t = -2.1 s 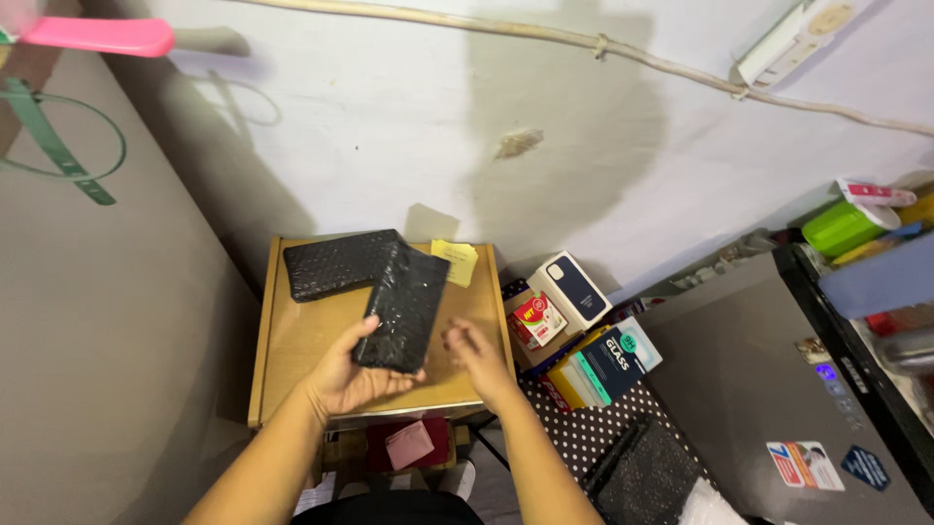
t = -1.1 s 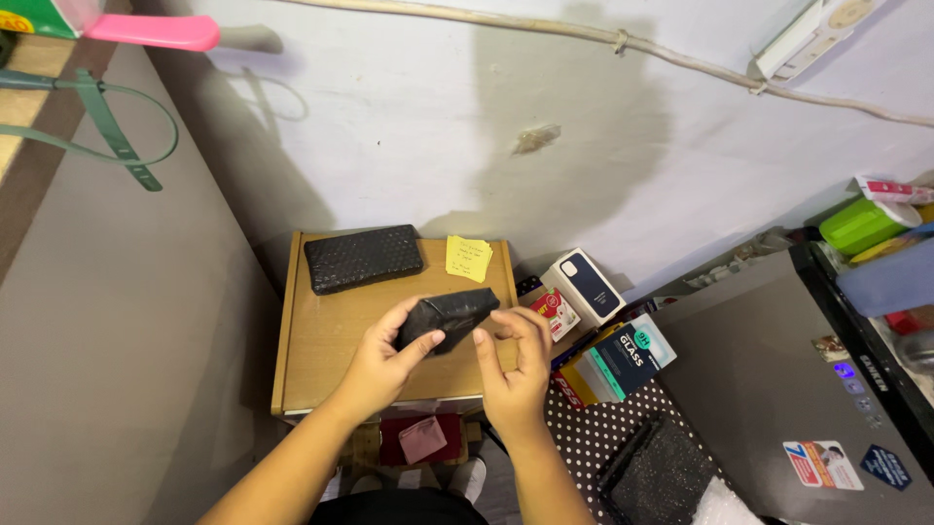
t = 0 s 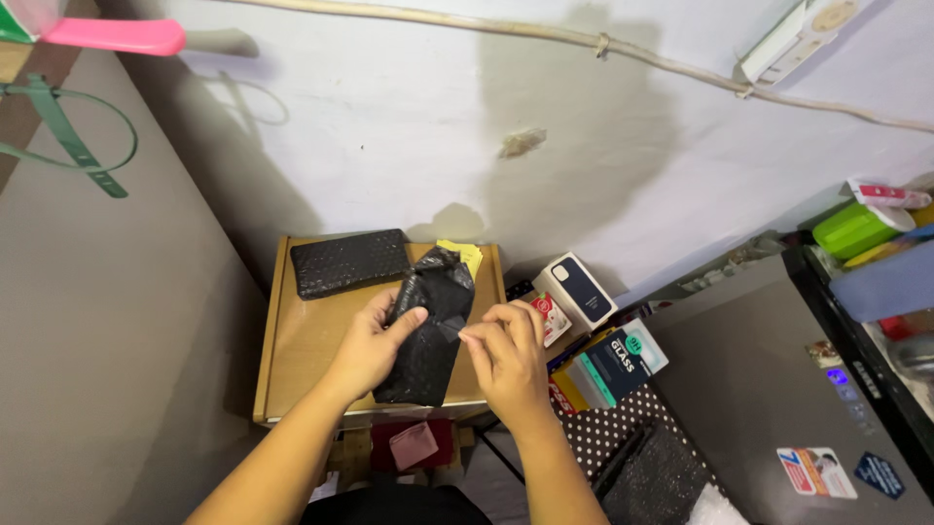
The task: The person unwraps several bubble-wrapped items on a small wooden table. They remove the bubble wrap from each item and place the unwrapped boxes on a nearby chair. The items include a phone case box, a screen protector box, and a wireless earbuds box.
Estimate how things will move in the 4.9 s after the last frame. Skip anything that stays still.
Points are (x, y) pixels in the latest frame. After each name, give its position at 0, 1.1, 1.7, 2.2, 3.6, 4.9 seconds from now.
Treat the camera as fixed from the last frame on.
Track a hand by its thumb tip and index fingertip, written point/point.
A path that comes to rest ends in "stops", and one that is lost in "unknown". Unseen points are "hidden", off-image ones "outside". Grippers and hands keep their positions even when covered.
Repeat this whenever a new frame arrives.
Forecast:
black bubble wrap sheet: (429, 328) (466, 294) (438, 281) (390, 272) (420, 255) (336, 250)
left hand: (422, 312)/(425, 298) (430, 269)/(440, 274) (403, 250)/(417, 257) (344, 261)/(371, 256) (407, 253)/(409, 243) (288, 250)/(310, 236)
right hand: (464, 338)/(470, 333) (489, 277)/(490, 270) (482, 284)/(486, 280) (500, 144)/(515, 152) (477, 284)/(486, 279) (504, 262)/(505, 259)

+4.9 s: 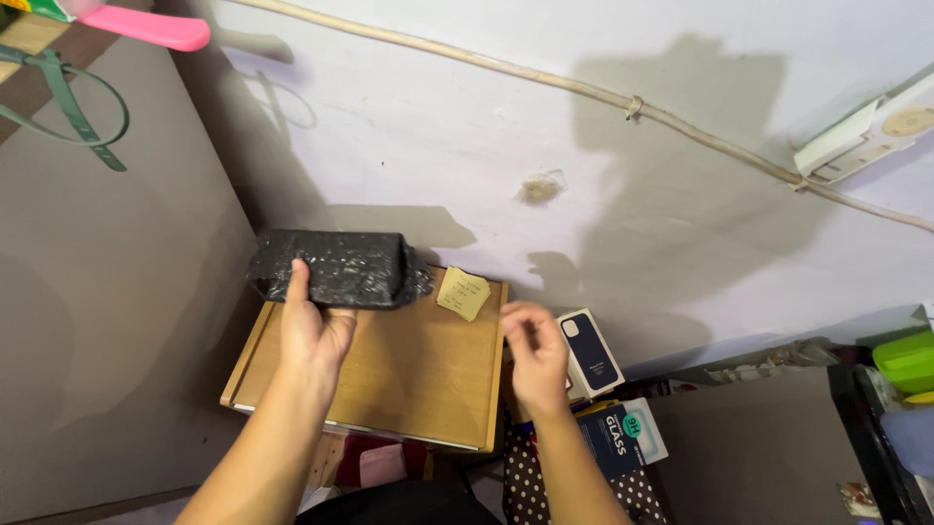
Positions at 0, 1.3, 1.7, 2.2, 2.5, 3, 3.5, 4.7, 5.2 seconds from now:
black bubble wrap sheet: (341, 268) (380, 298) (392, 296) (400, 295) (397, 294) (390, 294) (368, 282) (378, 304) (417, 323)
left hand: (293, 259)/(320, 248) (370, 300)/(379, 287) (391, 307)/(386, 288) (396, 307)/(394, 286) (391, 305)/(389, 283) (380, 296)/(383, 280) (339, 280)/(350, 272) (370, 302)/(367, 288) (420, 346)/(419, 323)
right hand: (504, 321)/(506, 318) (465, 304)/(476, 302) (440, 328)/(442, 304) (443, 331)/(445, 308) (442, 328)/(445, 313) (428, 338)/(433, 331) (421, 361)/(422, 355) (525, 222)/(551, 227) (446, 357)/(452, 324)

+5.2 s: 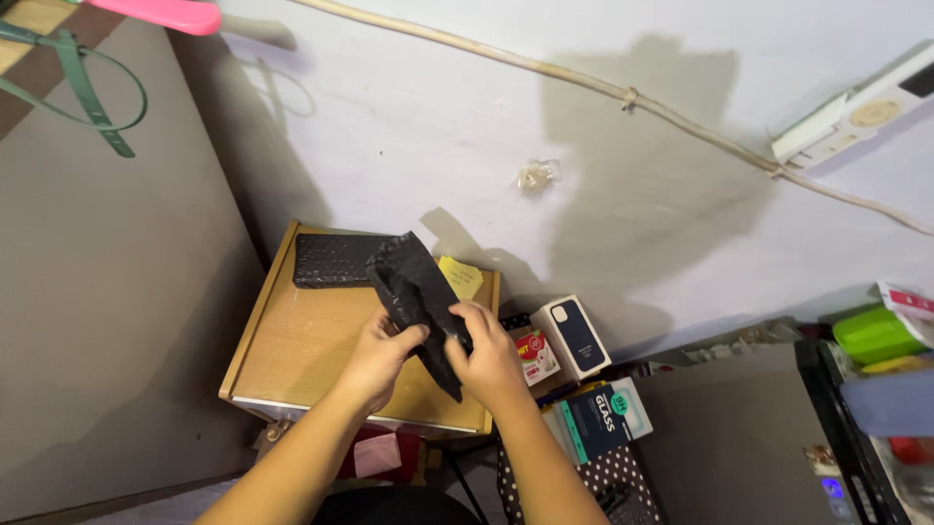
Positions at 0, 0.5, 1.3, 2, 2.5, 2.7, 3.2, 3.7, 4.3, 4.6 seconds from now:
black bubble wrap sheet: (420, 306) (419, 338) (414, 353) (497, 376) (500, 379) (521, 371) (469, 371) (442, 375) (418, 372) (412, 369)
shiny blue box: hidden (445, 337) (568, 401) (589, 357) (584, 340) stops
left hand: (424, 329)/(422, 306) (392, 311)/(409, 316) (396, 331)/(432, 347) (479, 379)/(487, 371) (476, 386)/(491, 383) (487, 371)/(511, 370) (406, 355)/(411, 338) (422, 444)/(446, 393) (375, 401)/(375, 345) (374, 403)/(378, 348)
right hand: (451, 338)/(456, 306) (469, 332)/(471, 324) (577, 416)/(575, 406) (610, 371)/(611, 364) (594, 349)/(603, 344) (579, 365)/(535, 371) (529, 390)/(524, 381) (478, 395)/(493, 392) (386, 387)/(395, 369) (400, 396)/(425, 361)

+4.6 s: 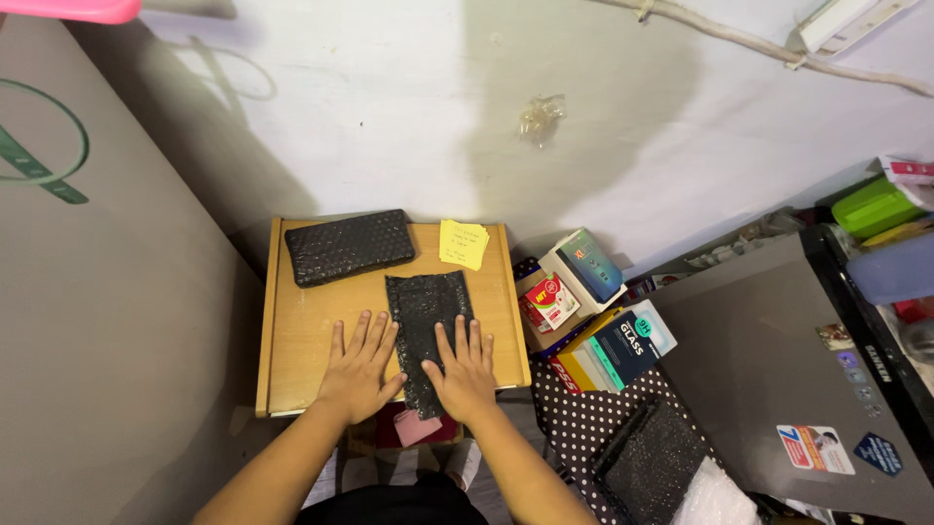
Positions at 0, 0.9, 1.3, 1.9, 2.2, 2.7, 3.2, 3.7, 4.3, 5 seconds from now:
black bubble wrap sheet: (432, 335) (431, 335) (391, 320) (349, 307) stops
long black bubble-wrapped package: (349, 246) (347, 248) (359, 263) (394, 314) (443, 341) (453, 315) (450, 287) (472, 260) (475, 252) (510, 266)
left hand: (402, 376)/(390, 323) (351, 294)/(324, 221) (359, 292)/(339, 257) (345, 326)/(398, 327) (394, 346)/(439, 336) (439, 344)/(438, 298) (444, 317)/(459, 290) (455, 296)/(496, 267) (465, 285)/(499, 252) (490, 291)/(495, 247)
right hand: (425, 363)/(440, 324) (407, 356)/(412, 316) (351, 329)/(365, 295) (459, 278)/(470, 239) (481, 308)/(493, 266) (474, 340)/(488, 295) (502, 328)/(505, 304) (528, 291)/(532, 282) (534, 272)/(537, 268) (545, 265)/(550, 260)

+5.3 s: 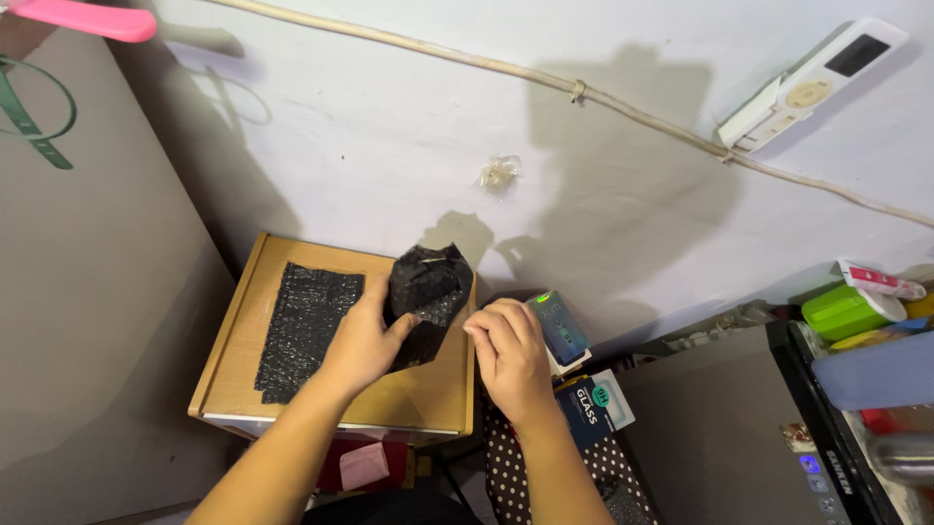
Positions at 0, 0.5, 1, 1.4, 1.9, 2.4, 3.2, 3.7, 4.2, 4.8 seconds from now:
long black bubble-wrapped package: (428, 302) (412, 321) (370, 286) (378, 302) (369, 302) (387, 299) (418, 333) (418, 336) (418, 343) (403, 327)
left hand: (418, 319)/(401, 276) (408, 309)/(385, 284) (362, 279)/(334, 268) (345, 300)/(358, 291) (325, 297)/(357, 293) (344, 293)/(375, 292) (375, 310)/(383, 307) (428, 376)/(398, 292) (430, 383)/(423, 300) (433, 366)/(443, 302)
right hand: (471, 326)/(475, 323) (452, 322)/(456, 317) (447, 302)/(453, 299) (488, 183)/(502, 187) (486, 197)/(512, 208) (479, 299)/(477, 287) (423, 351)/(442, 322) (429, 347)/(440, 341) (451, 341)/(455, 331) (458, 320)/(461, 312)

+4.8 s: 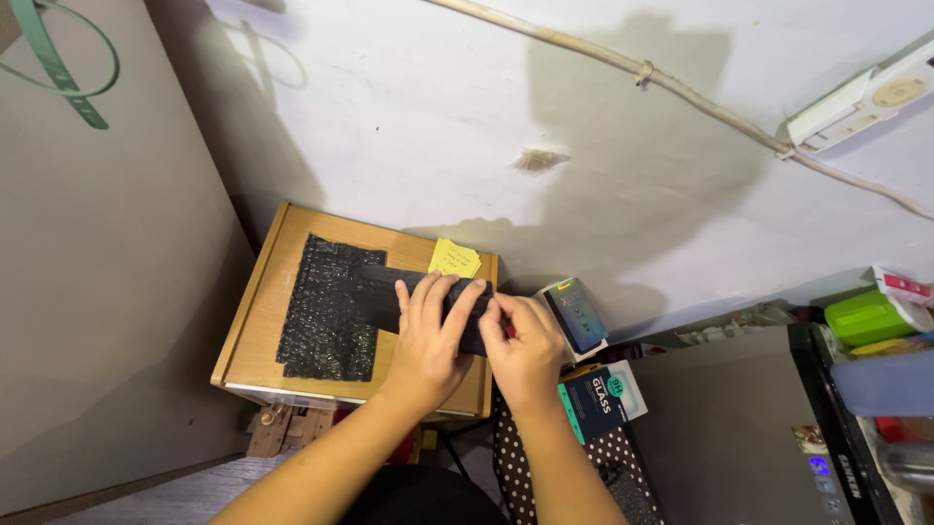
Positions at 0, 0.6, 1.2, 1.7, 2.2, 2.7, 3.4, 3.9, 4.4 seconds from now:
long black bubble-wrapped package: (435, 306) (457, 318) (419, 306) (397, 313) (342, 307) (363, 318) (366, 310) (386, 305) (389, 324)
left hand: (462, 347)/(480, 284) (462, 367)/(452, 270) (426, 352)/(387, 247) (382, 323)/(361, 256) (276, 270)/(343, 252) (318, 277)/(355, 271) (332, 271)/(356, 263) (388, 279)/(389, 265) (401, 303)/(404, 284)
right hand: (493, 303)/(497, 295) (502, 293)/(489, 297) (473, 279)/(464, 284) (452, 249)/(445, 253) (543, 188)/(539, 195) (531, 148)/(527, 158) (509, 185)/(510, 169) (418, 312)/(416, 291) (414, 342)/(427, 326)

